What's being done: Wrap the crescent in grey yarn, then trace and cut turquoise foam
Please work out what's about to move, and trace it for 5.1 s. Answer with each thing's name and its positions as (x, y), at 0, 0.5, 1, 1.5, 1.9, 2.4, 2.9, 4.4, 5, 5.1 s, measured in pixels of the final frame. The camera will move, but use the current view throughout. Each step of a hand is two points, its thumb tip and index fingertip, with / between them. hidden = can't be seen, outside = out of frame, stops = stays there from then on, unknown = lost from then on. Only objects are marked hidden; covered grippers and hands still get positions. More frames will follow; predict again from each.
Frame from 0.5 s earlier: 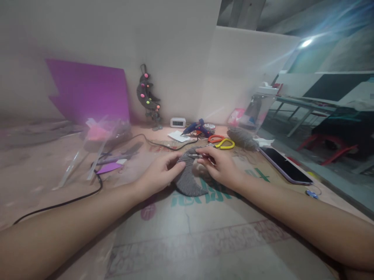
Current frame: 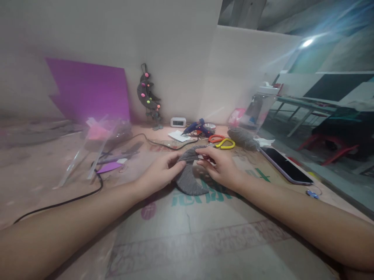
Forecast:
grey yarn-wrapped crescent: (187, 173) (185, 171) (185, 172) (185, 172) (183, 167) (181, 168) (182, 168) (181, 168) (181, 164) (182, 166)
left hand: (188, 162)/(194, 159) (188, 159)/(191, 158) (188, 160)/(191, 158) (189, 160)/(191, 159) (184, 155)/(185, 158) (184, 153)/(186, 153) (183, 154)/(186, 153) (182, 156)/(183, 157) (180, 153)/(181, 156) (181, 155)/(183, 152)

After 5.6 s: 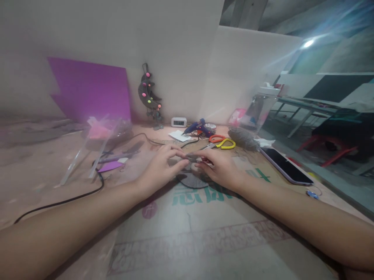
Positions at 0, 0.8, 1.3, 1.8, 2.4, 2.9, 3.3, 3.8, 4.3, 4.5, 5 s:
grey yarn-wrapped crescent: (187, 174) (187, 172) (185, 166) (182, 173) (182, 175) (184, 177) (183, 177) (184, 177) (185, 177) (186, 176) (176, 171)
small thread snips: (199, 159) (203, 150) (204, 148) (204, 150) (201, 157) (200, 155) (200, 156) (199, 157) (199, 157) (202, 157) (202, 148)
left hand: (187, 161)/(185, 161) (184, 162)/(184, 151) (188, 169)/(189, 145) (184, 156)/(183, 158) (184, 156)/(185, 157) (187, 159)/(187, 161) (186, 158)/(186, 161) (187, 161)/(189, 159) (188, 161)/(188, 160) (188, 160)/(188, 159) (175, 160)/(176, 155)
right hand: (197, 163)/(192, 157) (200, 155)/(199, 148) (202, 151)/(200, 147) (202, 154)/(199, 146) (199, 159)/(195, 154) (199, 159)/(195, 154) (198, 161)/(195, 155) (197, 161)/(194, 157) (197, 160)/(194, 157) (198, 160)/(194, 155) (204, 150)/(204, 150)

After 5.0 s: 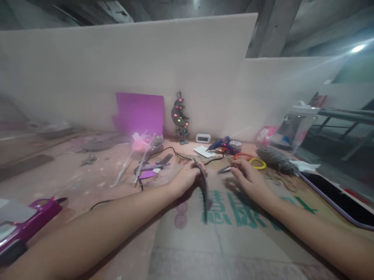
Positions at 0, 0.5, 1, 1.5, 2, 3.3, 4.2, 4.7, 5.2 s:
grey yarn-wrapped crescent: (204, 187) (210, 190) (216, 194) (213, 189) hidden (214, 201) stops
small thread snips: (230, 166) (227, 170) (228, 170) (229, 172) (229, 174) (226, 178) stops
right hand: (232, 169)/(231, 168) (226, 173)/(226, 172) (226, 173)/(225, 171) (228, 176)/(223, 169) (227, 176)/(222, 169) (224, 182)/(219, 175) (226, 180)/(222, 175) stops

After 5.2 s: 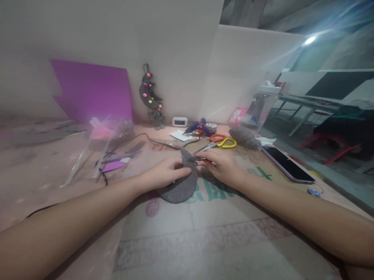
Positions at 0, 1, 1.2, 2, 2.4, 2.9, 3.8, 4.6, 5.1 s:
grey yarn-wrapped crescent: (188, 182) (186, 188) (187, 188) (188, 190) (188, 191) (194, 177) (190, 172) (190, 172) (187, 175)
left hand: (192, 172)/(197, 172) (188, 173)/(194, 174) (188, 175)/(194, 176) (189, 175)/(192, 177) (189, 175)/(191, 178) (194, 167)/(196, 169) (189, 162)/(190, 164) (191, 161)/(184, 147) (189, 159)/(188, 161)

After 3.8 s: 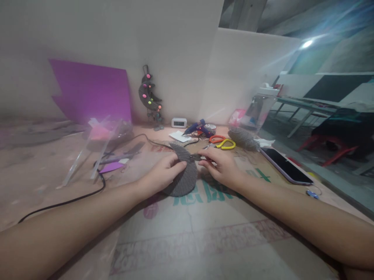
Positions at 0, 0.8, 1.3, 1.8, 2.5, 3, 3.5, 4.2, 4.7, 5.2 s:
grey yarn-wrapped crescent: (189, 173) (189, 174) (186, 176) (185, 171) (186, 171) (193, 164) (191, 163) (194, 168) (195, 172) (195, 173)
small thread snips: (202, 158) (201, 158) (198, 161) (200, 155) (204, 168) (204, 155) (206, 162) (209, 165) stops
left hand: (188, 163)/(189, 166) (190, 162)/(183, 148) (188, 160)/(187, 162) unknown
right hand: (199, 161)/(196, 156) (198, 161)/(195, 156) (195, 165)/(193, 158) (198, 158)/(195, 152) (196, 172)/(191, 165) (203, 157)/(201, 153) (197, 164)/(205, 161) (205, 167)/(200, 162) (203, 166)/(196, 157) (202, 167)/(196, 159)

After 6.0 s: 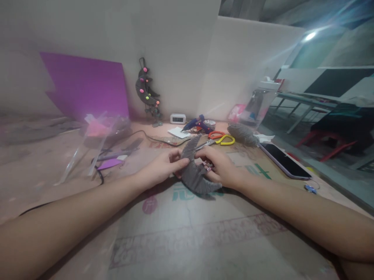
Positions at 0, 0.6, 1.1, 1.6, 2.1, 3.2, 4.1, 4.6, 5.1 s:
grey yarn-wrapped crescent: (191, 171) (185, 167) stops
small thread snips: (207, 165) (202, 159) (202, 155) (200, 155) stops
left hand: (194, 162)/(190, 163) (191, 156)/(185, 156) (189, 158)/(188, 156) stops
right hand: (202, 166)/(196, 162) (194, 165)/(195, 159) (197, 157)/(194, 152) (198, 159)/(194, 154) stops

